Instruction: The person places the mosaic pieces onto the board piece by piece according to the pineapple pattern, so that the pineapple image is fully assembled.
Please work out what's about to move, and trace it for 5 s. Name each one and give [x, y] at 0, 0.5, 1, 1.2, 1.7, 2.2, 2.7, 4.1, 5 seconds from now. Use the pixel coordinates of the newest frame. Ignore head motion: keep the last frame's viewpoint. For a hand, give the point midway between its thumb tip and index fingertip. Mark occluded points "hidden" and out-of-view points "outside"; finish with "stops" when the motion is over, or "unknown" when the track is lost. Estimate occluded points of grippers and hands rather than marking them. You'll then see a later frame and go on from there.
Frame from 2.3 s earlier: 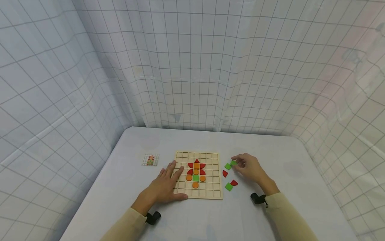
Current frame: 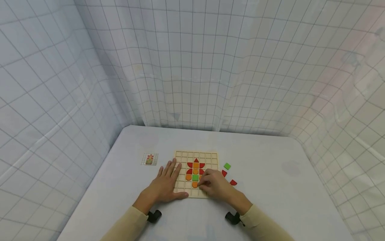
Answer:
green square tile: [227, 166] [227, 166] [227, 166] [227, 166] [227, 167] [228, 167] [228, 164] [192, 185] [187, 185]
right hand: [192, 187] [203, 177] [217, 165] [219, 165] [220, 168] [220, 168] [220, 166] [185, 186] [180, 187]

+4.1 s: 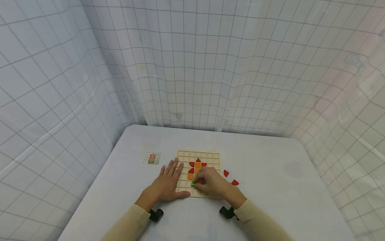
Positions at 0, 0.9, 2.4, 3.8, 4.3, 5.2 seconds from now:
green square tile: [230, 186] [230, 186] [230, 186] [228, 185] [221, 187] [201, 192]
right hand: [187, 185] [182, 186] [220, 185] [221, 186] [214, 186] [195, 195]

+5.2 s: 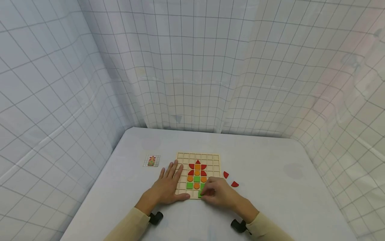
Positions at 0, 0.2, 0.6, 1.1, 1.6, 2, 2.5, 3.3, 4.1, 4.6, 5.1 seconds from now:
red quarter-circle tile: [226, 175] [226, 175] [226, 175] [226, 175] [226, 175] [226, 175] [226, 175] [226, 174] [227, 172] [224, 175] [212, 186]
right hand: [195, 197] [192, 197] [190, 196] [189, 195] [196, 190] [207, 182] [218, 175] [219, 175] [221, 175] [217, 177] [206, 187]

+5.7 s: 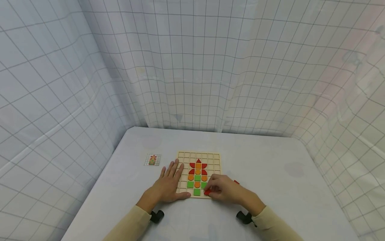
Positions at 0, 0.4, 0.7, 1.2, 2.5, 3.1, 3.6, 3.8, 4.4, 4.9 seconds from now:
red quarter-circle tile: [236, 182] [236, 182] [236, 182] [236, 182] [236, 182] [235, 183] [232, 182] [231, 181] [219, 183] [206, 185]
right hand: [201, 193] [200, 195] [199, 195] [196, 194] [227, 182] [227, 185] [224, 183] [222, 182] [211, 185] [199, 186]

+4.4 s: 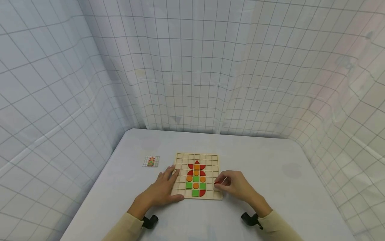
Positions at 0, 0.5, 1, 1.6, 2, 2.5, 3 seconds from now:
red quarter-circle tile: [217, 183] [204, 186] [195, 189] [189, 192] stops
right hand: [209, 186] [198, 187] [189, 189] [183, 191] stops

